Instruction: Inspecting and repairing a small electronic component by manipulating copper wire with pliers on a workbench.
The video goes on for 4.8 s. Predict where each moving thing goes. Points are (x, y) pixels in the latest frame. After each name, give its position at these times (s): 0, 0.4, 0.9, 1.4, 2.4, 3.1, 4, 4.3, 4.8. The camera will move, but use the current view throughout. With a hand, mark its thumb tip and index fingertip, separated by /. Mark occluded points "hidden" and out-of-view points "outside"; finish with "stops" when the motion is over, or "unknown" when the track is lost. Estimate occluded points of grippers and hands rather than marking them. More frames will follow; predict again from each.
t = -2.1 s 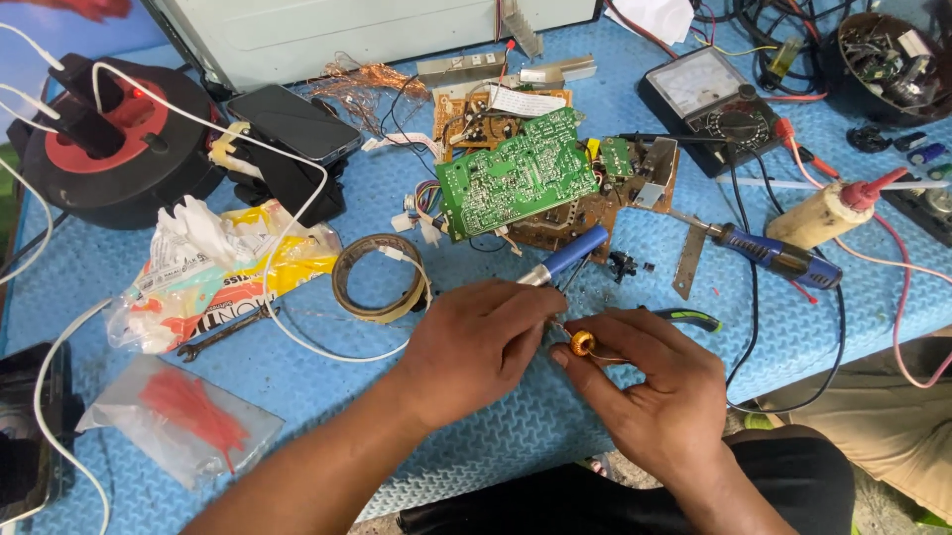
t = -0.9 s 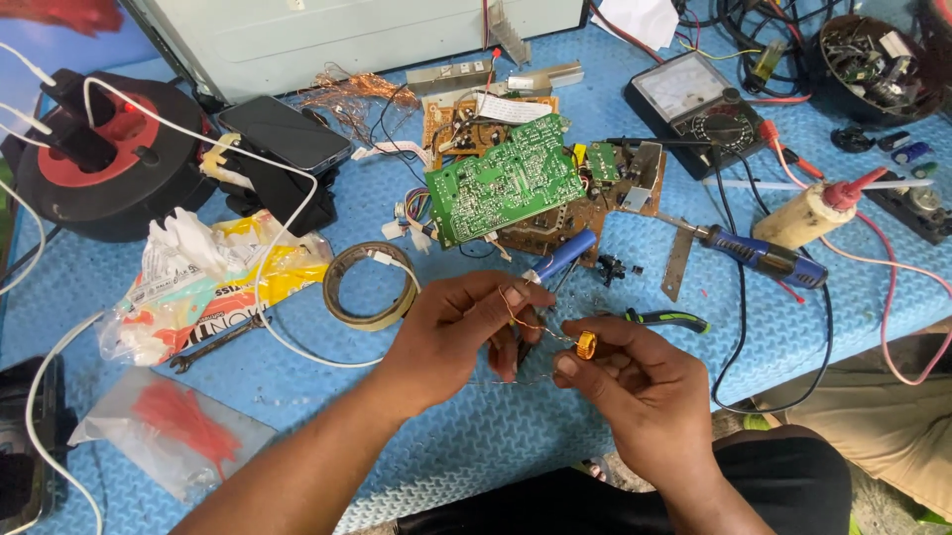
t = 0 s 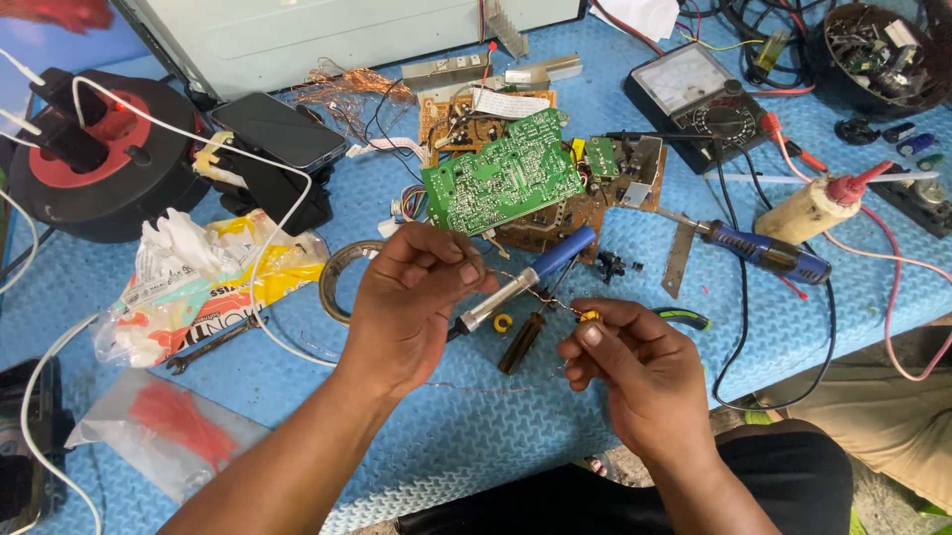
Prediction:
yellow toroid coil with copper wire: (589, 317) (574, 320) (562, 323) (560, 322) (555, 320) (547, 308) (558, 326) (549, 312) (555, 318)
left hand: (471, 272)/(450, 262) (521, 323)/(480, 252) (561, 349)/(569, 280) (531, 345)/(559, 308) (545, 341)/(553, 309) (535, 329)/(545, 301) (553, 351)/(558, 319) (542, 335)/(544, 304) (548, 341)/(553, 310)
right hand: (591, 332)/(579, 307) (567, 335)/(562, 311) (578, 334)/(564, 299) (571, 348)/(514, 307) (607, 340)/(598, 323) (604, 335)/(591, 315) (587, 335)/(576, 328) (611, 324)/(604, 304) (613, 336)/(597, 321)

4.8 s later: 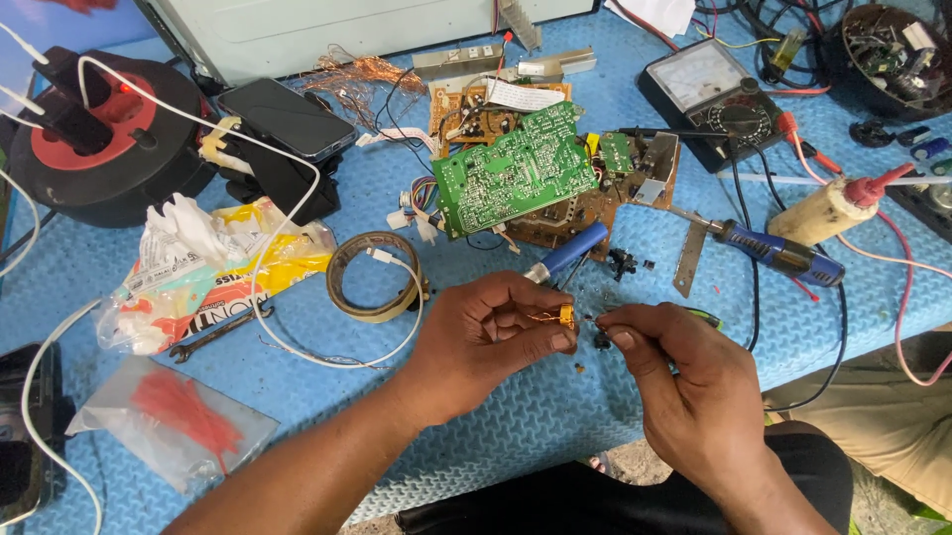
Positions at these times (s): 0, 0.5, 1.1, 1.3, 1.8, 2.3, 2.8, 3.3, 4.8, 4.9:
yellow toroid coil with copper wire: (567, 315) (565, 314) (559, 300) (560, 311) (569, 336) (571, 329) (563, 318) (557, 336) (569, 334) (573, 329)
left hand: (561, 338)/(565, 307) (559, 339)/(561, 307) (551, 320)/(556, 285) (561, 332)/(561, 297) (566, 354)/(572, 319) (564, 348)/(573, 309) (561, 339)/(565, 294) (548, 316)/(575, 299) (558, 322)/(557, 309) (556, 322)/(563, 311)
right hand: (624, 334)/(608, 319) (630, 333)/(618, 321) (605, 328)/(599, 279) (582, 352)/(590, 292) (564, 410)/(579, 384) (567, 377)/(578, 343) (628, 466)/(627, 437) (618, 368)/(612, 330) (598, 332)/(580, 340) (602, 329)/(586, 333)

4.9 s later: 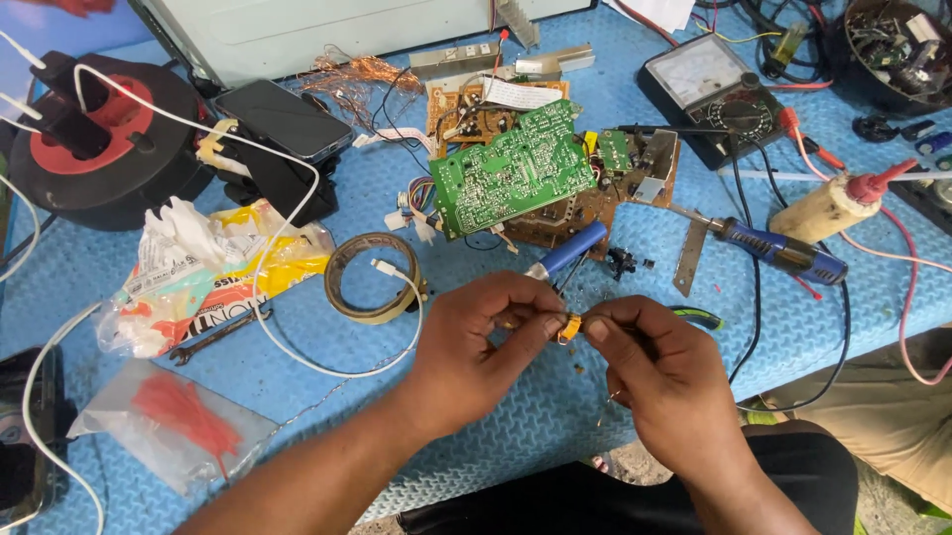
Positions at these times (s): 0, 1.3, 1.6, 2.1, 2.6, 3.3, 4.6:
yellow toroid coil with copper wire: (570, 328) (573, 328) (558, 308) (566, 316) (580, 324) (604, 330) (598, 357)
left hand: (552, 321)/(559, 311) (563, 337)/(572, 310) (544, 323)/(539, 298) (556, 331)/(554, 307) (571, 328)/(573, 313) (557, 298)/(540, 298) (571, 384)/(605, 327)
right hand: (600, 328)/(584, 332) (594, 339)/(585, 332) (643, 327)/(619, 318) (595, 320)/(579, 322) (596, 331)/(582, 329) (590, 350)/(589, 322) (595, 381)/(596, 346)

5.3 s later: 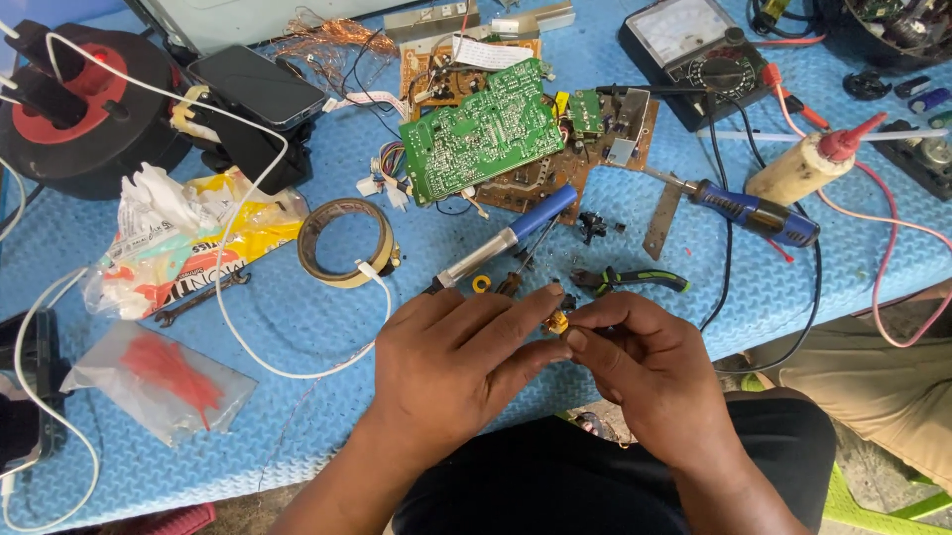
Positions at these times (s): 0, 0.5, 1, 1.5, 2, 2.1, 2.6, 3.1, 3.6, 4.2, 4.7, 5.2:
yellow toroid coil with copper wire: (558, 321) (557, 336) (554, 330) (548, 312) (558, 321) (561, 324) (560, 302) (574, 322) (584, 313) (587, 307) stops
left hand: (567, 347)/(557, 295) (562, 353)/(562, 319) (554, 349)/(568, 303) (549, 332)/(543, 285) (565, 338)/(561, 305) (570, 341)/(562, 307) (561, 322)/(540, 304) (549, 323)/(561, 324) (549, 315)/(557, 300) (551, 308)/(548, 302) (537, 298)/(523, 293) (548, 305)/(577, 257)
right hand: (588, 342)/(575, 321) (578, 347)/(572, 332) (588, 334)/(578, 339) (607, 320)/(585, 302) (599, 326)/(585, 323) (595, 334)/(579, 331) (619, 314)/(594, 313) (576, 335)/(573, 286) (575, 331)/(588, 289) (576, 327)/(594, 285) (580, 321)/(590, 294) (580, 325)/(597, 289)

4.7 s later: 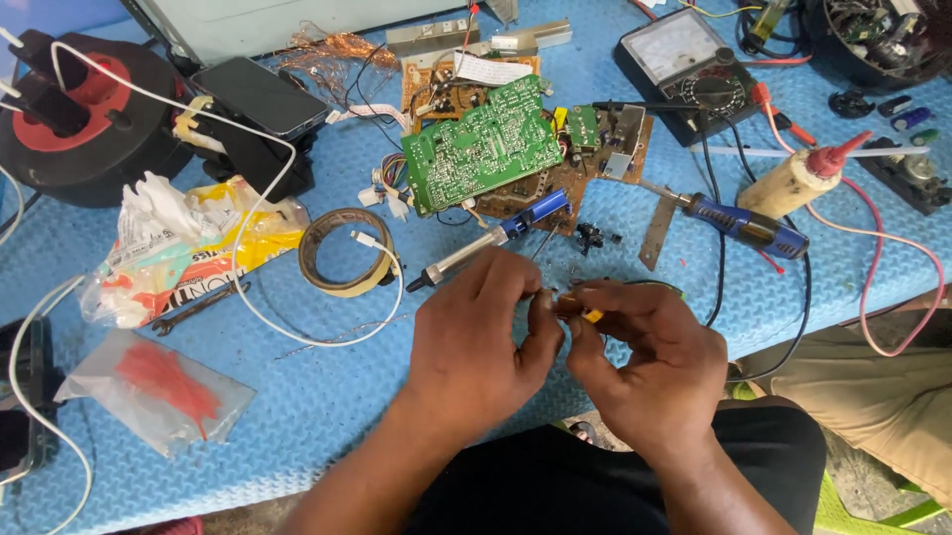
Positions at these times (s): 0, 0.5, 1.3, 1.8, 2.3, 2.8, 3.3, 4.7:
yellow toroid coil with copper wire: (592, 315) (593, 316) (625, 313) (601, 287) (579, 306) (547, 302) (564, 327) (569, 321)
left hand: (540, 304)/(527, 299) (551, 311)/(580, 264) (482, 254)/(483, 252) (614, 492)/(621, 484) (544, 349)/(563, 271) (533, 318)/(548, 284) (552, 342)/(573, 310) (572, 340)/(567, 315)
right hand: (581, 327)/(591, 301) (580, 331)/(597, 296) (605, 326)/(624, 304) (598, 300)/(596, 280) (589, 325)/(599, 282) (563, 362)/(572, 297) (592, 329)/(588, 325) (587, 343)/(584, 320)

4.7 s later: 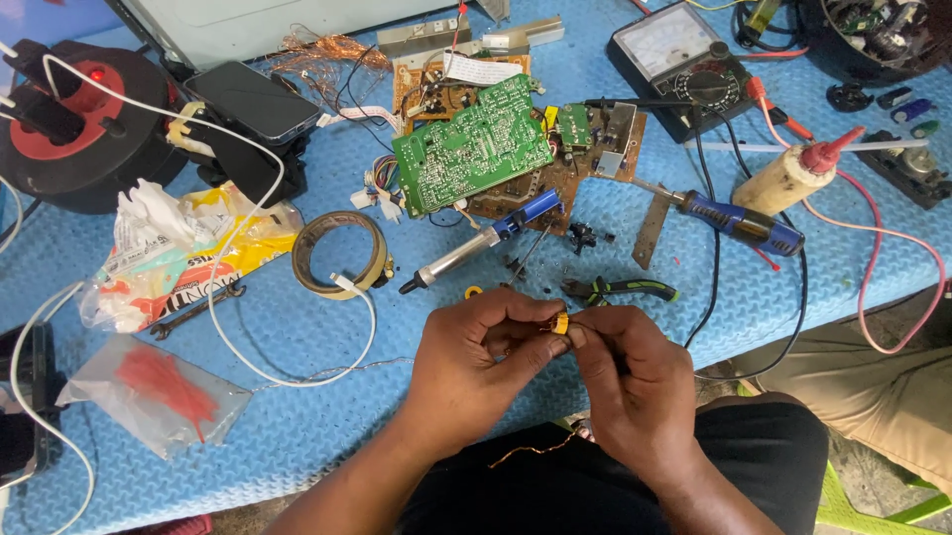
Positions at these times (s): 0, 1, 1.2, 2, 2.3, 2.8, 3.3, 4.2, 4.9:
yellow toroid coil with copper wire: (561, 322) (551, 319) (569, 311) (567, 331) (570, 342) (571, 346) (580, 359) (619, 290) (575, 317)
left hand: (563, 342)/(558, 317) (551, 336)/(551, 310) (543, 332)/(566, 296) (542, 326)/(544, 319) (551, 338)/(575, 294) (555, 334)/(553, 332) (527, 311)/(536, 304) (544, 456)/(556, 461) (553, 347)/(577, 271)
right hand: (580, 344)/(577, 321) (572, 348)/(567, 319) (588, 326)/(589, 311) (564, 350)/(577, 321) (568, 360)/(570, 320) (567, 366)/(571, 334) (578, 378)/(579, 349) (620, 302)/(621, 288) (581, 336)/(581, 302)

